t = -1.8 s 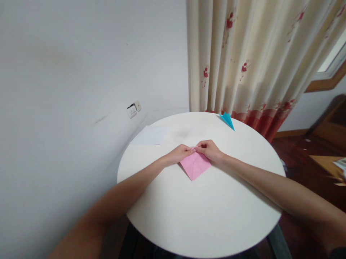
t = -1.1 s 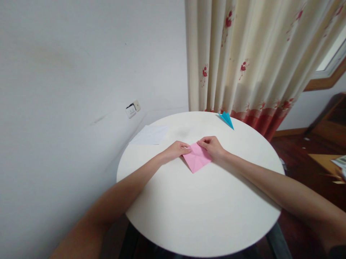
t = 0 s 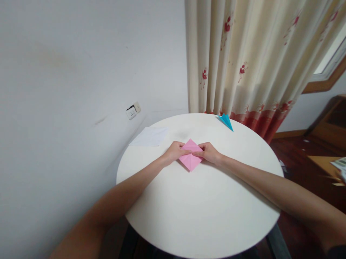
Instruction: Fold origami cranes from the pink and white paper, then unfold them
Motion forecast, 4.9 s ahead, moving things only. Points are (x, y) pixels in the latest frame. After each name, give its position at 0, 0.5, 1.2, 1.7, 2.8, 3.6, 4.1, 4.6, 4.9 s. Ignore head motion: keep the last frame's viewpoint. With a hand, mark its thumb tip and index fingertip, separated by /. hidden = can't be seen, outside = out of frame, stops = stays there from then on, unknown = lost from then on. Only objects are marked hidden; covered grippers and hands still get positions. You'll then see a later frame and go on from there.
pink origami paper: (191, 155) (192, 152) (193, 153) (195, 148) (196, 147) (196, 147) (197, 146) (193, 152) (190, 145)
left hand: (193, 152)/(192, 151) (193, 151)/(191, 145) (195, 152)/(193, 146) (188, 147)/(186, 142) (187, 144)/(186, 148) (185, 143)/(186, 144) (185, 143)/(186, 146) (192, 151)/(190, 154) (187, 144)/(187, 146)
right hand: (193, 154)/(195, 155) (194, 152)/(195, 153) (194, 153)/(196, 155) (198, 149)/(199, 150) (198, 147)/(200, 149) (198, 147)/(200, 149) (198, 147)/(201, 149) (195, 152)/(197, 154) (197, 144)/(201, 150)

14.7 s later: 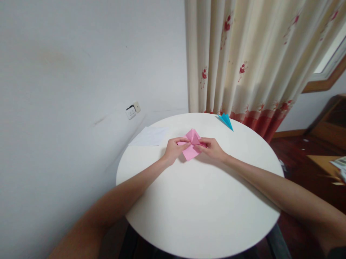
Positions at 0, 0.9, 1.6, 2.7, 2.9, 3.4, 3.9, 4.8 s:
pink origami paper: (191, 145) (192, 143) (192, 141) (193, 153) (193, 153) (192, 146) (192, 144) (203, 134)
left hand: (191, 144)/(190, 142) (190, 142)/(190, 139) (192, 144)/(189, 135) (195, 148)/(193, 152) (195, 149)/(193, 154) (192, 143)/(192, 146) (194, 146)/(194, 150) (191, 145)/(191, 151)
right hand: (196, 147)/(194, 147) (197, 152)/(191, 145) (198, 145)/(195, 136) (196, 145)/(198, 148) (198, 141)/(199, 146) (201, 137)/(199, 145) (195, 144)/(198, 151) (205, 133)/(207, 141)

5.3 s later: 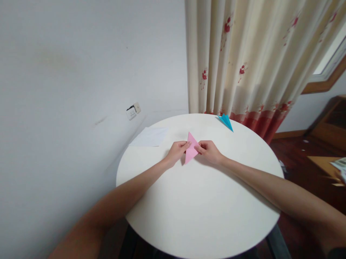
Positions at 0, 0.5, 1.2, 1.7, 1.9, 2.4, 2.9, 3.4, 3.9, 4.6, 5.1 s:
pink origami paper: (191, 147) (192, 145) (190, 156) (190, 156) (191, 154) (190, 155) (191, 155) (191, 157) (191, 152) (189, 146) (192, 143)
left hand: (191, 143)/(192, 150) (192, 144)/(191, 153) (187, 139)/(191, 142) (181, 135)/(186, 138) (188, 140)/(191, 144) (186, 140)/(189, 144) (181, 135)/(186, 137) (188, 141)/(192, 144) (191, 143)/(194, 149) (193, 144)/(193, 151) (191, 142)/(194, 149)
right hand: (195, 146)/(199, 153) (196, 145)/(199, 151) (193, 153)/(200, 158) (193, 153)/(200, 157) (194, 151)/(200, 156) (193, 153)/(200, 156) (194, 153)/(201, 157) (194, 152)/(200, 157) (194, 148)/(200, 155) (195, 147)/(199, 154) (197, 143)/(200, 150)

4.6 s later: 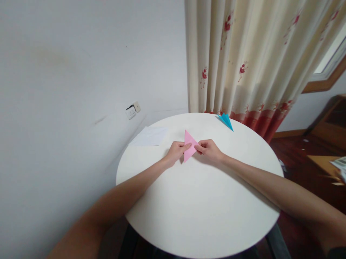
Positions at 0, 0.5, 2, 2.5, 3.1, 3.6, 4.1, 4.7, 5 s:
pink origami paper: (189, 145) (192, 142) (196, 144) (196, 144) (196, 146) (193, 143) stops
left hand: (193, 144)/(193, 150) (191, 141)/(194, 148) (195, 146)/(199, 142) (194, 146)/(199, 144) (196, 148)/(198, 143) (195, 145)/(198, 142) (191, 142)/(194, 139) (195, 150)/(192, 135) (192, 145)/(192, 137)
right hand: (195, 146)/(199, 153) (197, 142)/(200, 149) (194, 145)/(196, 150) (195, 146)/(195, 151) (197, 142)/(196, 151) (197, 142)/(197, 149) (197, 141)/(199, 146) (200, 140)/(202, 146) (198, 143)/(200, 149)

